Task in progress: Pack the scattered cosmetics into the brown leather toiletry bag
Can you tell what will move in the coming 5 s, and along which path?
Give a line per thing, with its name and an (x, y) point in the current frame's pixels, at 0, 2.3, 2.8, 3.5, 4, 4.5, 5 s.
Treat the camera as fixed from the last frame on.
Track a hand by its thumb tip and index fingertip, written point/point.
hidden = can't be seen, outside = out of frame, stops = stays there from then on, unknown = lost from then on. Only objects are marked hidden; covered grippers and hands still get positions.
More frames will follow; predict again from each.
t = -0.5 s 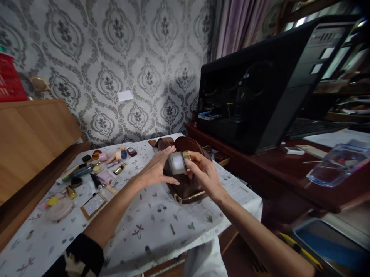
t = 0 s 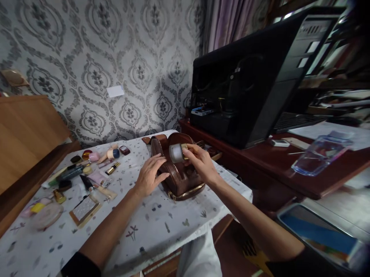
frosted bottle with gold cap: (179, 152) hidden hidden hidden (166, 151) stops
brown leather toiletry bag: (181, 169) hidden (160, 156) (174, 166) stops

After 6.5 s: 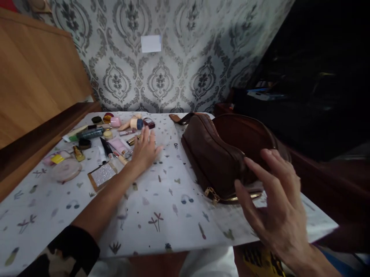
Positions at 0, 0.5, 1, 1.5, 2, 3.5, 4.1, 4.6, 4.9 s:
beige bottle with navy cap: (137, 124) (137, 124) (142, 120) (140, 124) (150, 131) (170, 145) (164, 145) stops
slim black and gold bottle: (133, 140) (133, 140) (133, 140) (133, 140) (133, 140) (133, 140) (132, 135) (132, 131) (135, 139)
left hand: (162, 145)/(154, 131) (145, 137)/(139, 131) (145, 124)/(144, 121) (142, 129)/(137, 120) (152, 125)/(150, 125) (170, 143)/(163, 142) (151, 140)/(149, 144) (136, 140)/(134, 138) (129, 153)/(134, 152)
right hand: (239, 182)/(249, 158) (153, 180)/(146, 179) (152, 172)/(146, 170) (151, 171)/(145, 170) (153, 169)/(147, 168) (176, 150)/(174, 148) (172, 153)/(172, 146) (169, 154)/(170, 147) (169, 154)/(169, 147)

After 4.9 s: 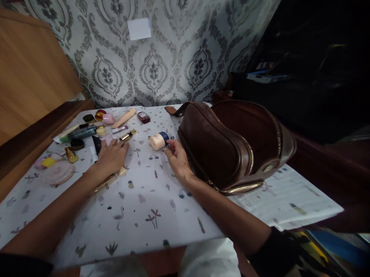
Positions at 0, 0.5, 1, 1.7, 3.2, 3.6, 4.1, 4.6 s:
beige bottle with navy cap: (159, 141) (159, 141) (159, 141) (163, 141) (152, 157) (150, 153) stops
slim black and gold bottle: (128, 135) (132, 133) (124, 128) (125, 135) stops
left hand: (123, 150)/(129, 149) (128, 136)/(129, 133) (123, 129)/(122, 125) (164, 133)/(157, 137) (161, 162)/(156, 156) (146, 147)/(152, 150) (159, 164)/(154, 145) (159, 166)/(156, 146)
right hand: (165, 149)/(165, 141) (165, 149)/(165, 142) (164, 150)/(163, 143) (168, 145)/(168, 141) (162, 145)/(162, 157) (161, 147)/(158, 144) (162, 143)/(157, 148) (161, 143)/(156, 151)

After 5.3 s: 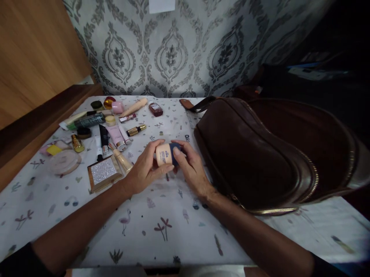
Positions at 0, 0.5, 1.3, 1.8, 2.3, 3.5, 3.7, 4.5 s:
beige bottle with navy cap: (169, 154) (169, 152) (167, 156) (171, 153) (327, 145) (234, 137) (231, 135) (233, 137)
brown leather toiletry bag: (275, 154) (275, 154) (275, 154) (275, 154) (275, 154) (270, 162) (273, 164) (276, 164)
right hand: (173, 149)/(169, 145) (171, 149)/(169, 144) (162, 164)/(167, 142) (164, 162)/(172, 137) (303, 172)/(358, 90) (228, 149)/(234, 133) (224, 147)/(231, 133) (227, 142)/(229, 139)

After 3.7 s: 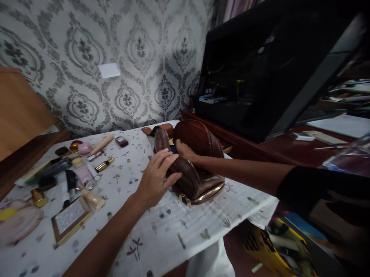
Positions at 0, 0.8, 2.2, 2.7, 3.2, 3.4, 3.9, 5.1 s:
brown leather toiletry bag: (191, 162) (189, 162) (190, 159) (179, 157) stops
left hand: (179, 172)/(180, 156) (178, 175)/(178, 156) (174, 179)/(170, 153) (84, 214)/(80, 196) (81, 181)/(88, 169) (78, 166)/(84, 158) (53, 165)/(56, 160) (74, 143)/(73, 140)

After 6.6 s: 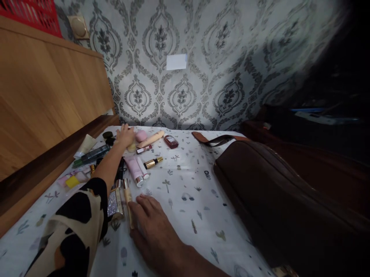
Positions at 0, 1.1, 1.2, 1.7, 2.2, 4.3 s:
glittery gold rectangular compact: (114, 204) (114, 204) (114, 204) (114, 204) (114, 204) (105, 215)
slim beige concealer tube: (129, 203) (129, 203) (129, 203) (129, 203) (129, 203) (144, 193)
left hand: (136, 132)/(135, 129) (126, 144)/(126, 133) (123, 149)/(124, 134) (118, 139)/(120, 132) (99, 164)/(106, 152) (105, 219)/(112, 196)
right hand: (132, 231)/(126, 204) (133, 230)/(126, 206) (133, 230)/(126, 206) (133, 229)/(126, 206) (135, 222)/(124, 207) (136, 222)/(136, 207)

